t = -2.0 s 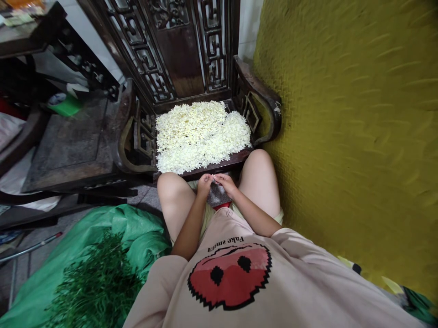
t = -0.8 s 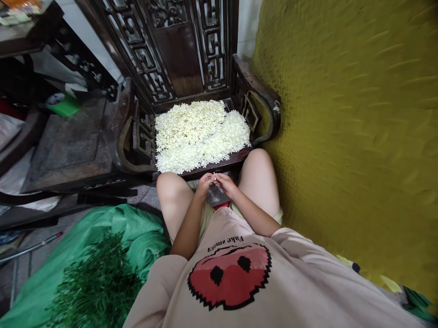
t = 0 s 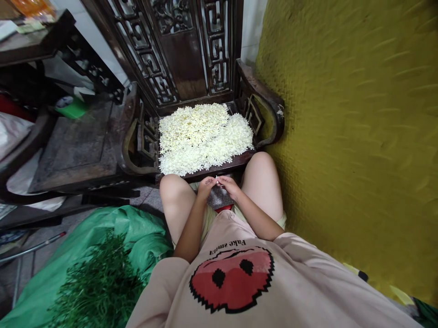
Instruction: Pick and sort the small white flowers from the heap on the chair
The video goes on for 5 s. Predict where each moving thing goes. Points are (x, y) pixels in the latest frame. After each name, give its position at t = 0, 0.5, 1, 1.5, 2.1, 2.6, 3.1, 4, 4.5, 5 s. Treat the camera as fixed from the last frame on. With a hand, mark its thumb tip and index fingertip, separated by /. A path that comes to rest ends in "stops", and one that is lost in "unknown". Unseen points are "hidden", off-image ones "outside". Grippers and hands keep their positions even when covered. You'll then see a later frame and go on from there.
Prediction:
small white flower: (217, 179) (216, 180) (216, 179) (220, 169) hidden hidden hidden hidden hidden hidden
handful of small white flowers: hidden hidden hidden hidden hidden hidden (180, 130) (173, 129) (168, 130) (177, 127)
left hand: (218, 179)/(215, 181) (216, 178)/(214, 180) (215, 179)/(215, 180) (191, 166)/(192, 167) (173, 146)/(172, 145) (191, 134)/(175, 125) (184, 131)/(177, 125) (178, 129)/(172, 125) (163, 123)/(165, 124) (172, 120)/(174, 122)
right hand: (217, 178)/(215, 180) (216, 180)/(215, 180) (216, 180)/(216, 180) (222, 170)/(221, 170) (215, 143)/(215, 143) (211, 149)/(212, 153) (211, 152)/(212, 157) (210, 149)/(210, 154) (210, 150)/(210, 155) (214, 141)/(212, 146)

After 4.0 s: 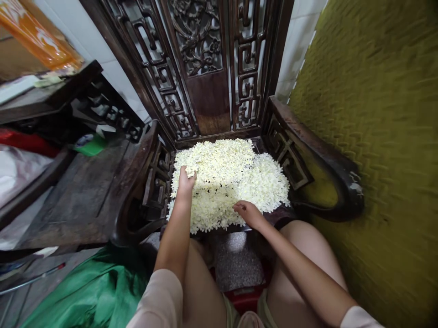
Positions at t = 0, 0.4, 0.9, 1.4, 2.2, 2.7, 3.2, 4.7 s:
handful of small white flowers: (190, 171) (184, 174) (194, 174) (247, 200) (244, 209) (245, 214) (240, 213) (239, 211)
left hand: (196, 171)/(190, 165) (179, 166)/(182, 166) (190, 166)/(191, 168) (252, 200)/(247, 196) (246, 207)/(243, 197) (248, 209)/(245, 204) (243, 209)/(244, 208) (235, 208)/(230, 203)
right hand: (234, 206)/(233, 210) (234, 207)/(232, 210) (240, 196)/(236, 200) (259, 190)/(242, 189) (248, 197)/(241, 198) unknown

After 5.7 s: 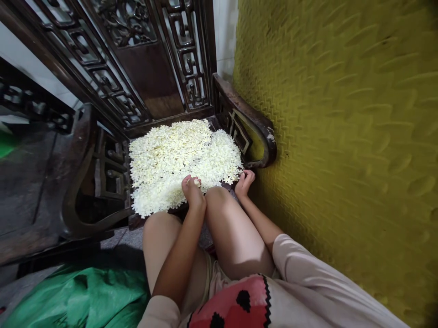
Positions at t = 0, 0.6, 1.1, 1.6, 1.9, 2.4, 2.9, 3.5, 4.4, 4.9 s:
handful of small white flowers: (197, 182) (215, 256) (217, 250) (211, 245) (214, 246) (216, 235) (213, 234) stops
left hand: (193, 177)/(190, 176) (208, 249)/(207, 247) (218, 245)/(218, 241) (207, 235)/(206, 231) (209, 238)/(207, 232) (215, 237)/(213, 233) (208, 233)/(209, 233) stops
right hand: (245, 174)/(243, 172) (213, 244)/(203, 253) (210, 241)/(207, 244) (211, 233)/(210, 243) (210, 241)/(210, 242) (215, 236)/(214, 233) (215, 235)/(215, 231) (215, 232)/(217, 229) (213, 233)/(214, 229) (210, 235)/(209, 233)

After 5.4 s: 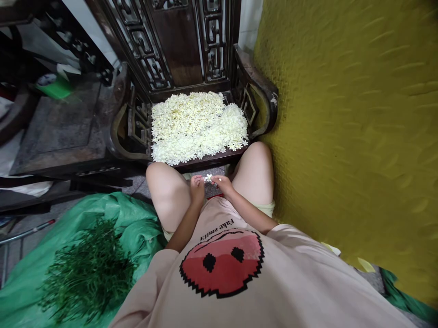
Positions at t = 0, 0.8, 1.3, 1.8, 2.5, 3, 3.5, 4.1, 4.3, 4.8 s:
left hand: (202, 178)/(201, 177) (207, 179)/(208, 181) (205, 178)/(206, 181) (203, 179)/(202, 180) (207, 179)/(207, 179) (208, 179)/(206, 183) (205, 179)/(204, 183) (202, 180)/(202, 181) (202, 180)/(201, 180) (210, 180)/(210, 179)

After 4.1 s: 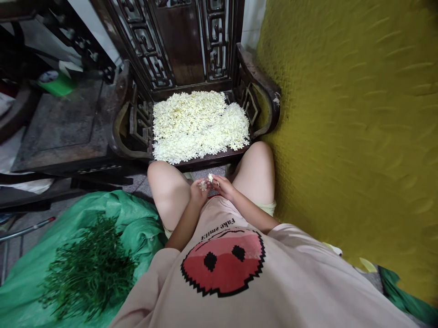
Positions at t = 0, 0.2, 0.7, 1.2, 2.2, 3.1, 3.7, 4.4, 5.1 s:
right hand: (212, 175)/(216, 182) (213, 174)/(216, 181) (213, 175)/(213, 180) (211, 177)/(209, 178) (210, 178)/(210, 178) (210, 180)/(210, 179) (206, 183)/(207, 183) (209, 178)/(210, 180) (213, 175)/(211, 178)

